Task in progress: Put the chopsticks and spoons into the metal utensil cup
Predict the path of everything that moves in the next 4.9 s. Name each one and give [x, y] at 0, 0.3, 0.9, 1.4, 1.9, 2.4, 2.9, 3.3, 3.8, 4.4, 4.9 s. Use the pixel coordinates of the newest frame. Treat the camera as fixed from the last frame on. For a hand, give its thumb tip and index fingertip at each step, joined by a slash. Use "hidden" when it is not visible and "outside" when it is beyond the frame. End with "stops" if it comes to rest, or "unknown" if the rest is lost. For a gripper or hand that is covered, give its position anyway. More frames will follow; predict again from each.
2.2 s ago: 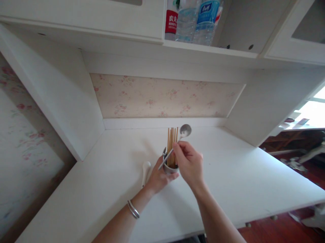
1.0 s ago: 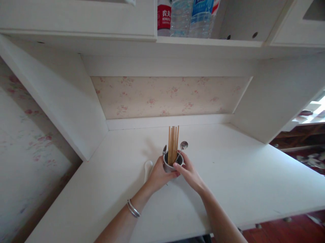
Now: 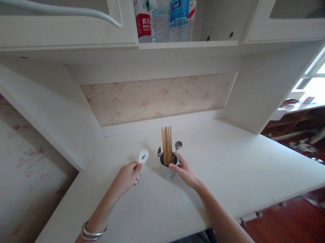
perforated metal utensil cup: [168, 169] [168, 168] [170, 167] [169, 168] [169, 165] [201, 141] [204, 142] stops
round-bowled metal spoon: [176, 151] [176, 151] [176, 151] [176, 151] [181, 147] [217, 130] stops
oval metal spoon: [159, 153] [159, 153] [159, 153] [159, 153] [165, 146] [201, 126] [203, 128] stops
white ceramic soup spoon: [142, 161] [155, 153] [170, 152] [169, 159] [172, 156] [206, 134] [207, 136] stops
bunch of wooden chopsticks: [167, 145] [167, 145] [167, 145] [167, 145] [171, 140] [210, 122] [212, 125] stops
left hand: [142, 164]/[141, 172] [156, 157]/[157, 155] [168, 154]/[168, 156] [164, 157]/[164, 155] [148, 163]/[149, 164] [151, 168]/[153, 168] [152, 168]/[153, 168] [152, 168]/[154, 168] [151, 170]/[154, 169] stops
right hand: [170, 164]/[169, 154] [171, 164]/[169, 153] [170, 165]/[169, 153] [169, 166]/[170, 153] [167, 168]/[172, 153] [198, 140]/[207, 135] [200, 146]/[207, 141] [204, 150]/[220, 140] [151, 166]/[151, 170] [153, 168]/[154, 173] [154, 168]/[154, 171]

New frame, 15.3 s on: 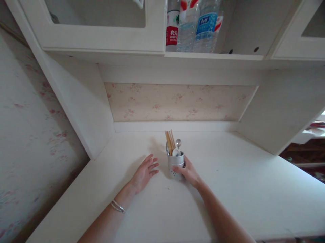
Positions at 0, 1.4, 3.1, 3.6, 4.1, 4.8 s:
perforated metal utensil cup: [176, 165] [160, 186] [163, 174] [154, 142] [153, 142] [150, 142]
round-bowled metal spoon: [178, 145] hidden [136, 148] stops
oval metal spoon: [168, 147] hidden hidden [125, 145] stops
white ceramic soup spoon: [176, 153] [140, 163] [142, 134] stops
bunch of wooden chopsticks: [171, 142] [134, 159] [128, 148] stops
left hand: [152, 159]/[154, 155] [140, 154]/[143, 160] unknown
right hand: [175, 167]/[176, 157] [166, 168]/[149, 185] [167, 169]/[159, 170] [152, 144]/[159, 137] unknown

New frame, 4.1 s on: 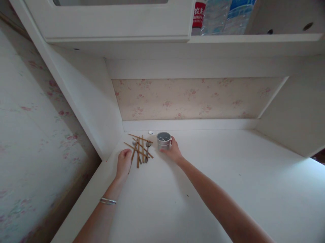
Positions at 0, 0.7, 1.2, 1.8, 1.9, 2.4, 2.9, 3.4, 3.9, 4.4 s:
left hand: [130, 151]/[131, 150] [189, 177]/[193, 177] [185, 177]/[188, 178] stops

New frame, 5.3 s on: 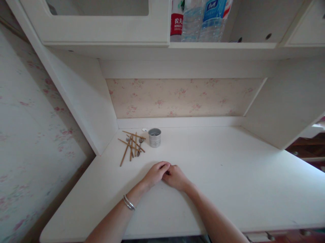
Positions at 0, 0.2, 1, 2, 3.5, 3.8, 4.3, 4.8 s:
left hand: [169, 164]/[173, 166] [169, 164]/[173, 166] [169, 164]/[172, 166] [169, 165]/[172, 166] [169, 165]/[172, 167] [155, 150]/[156, 151] [141, 138]/[139, 134] [141, 141]/[139, 137]

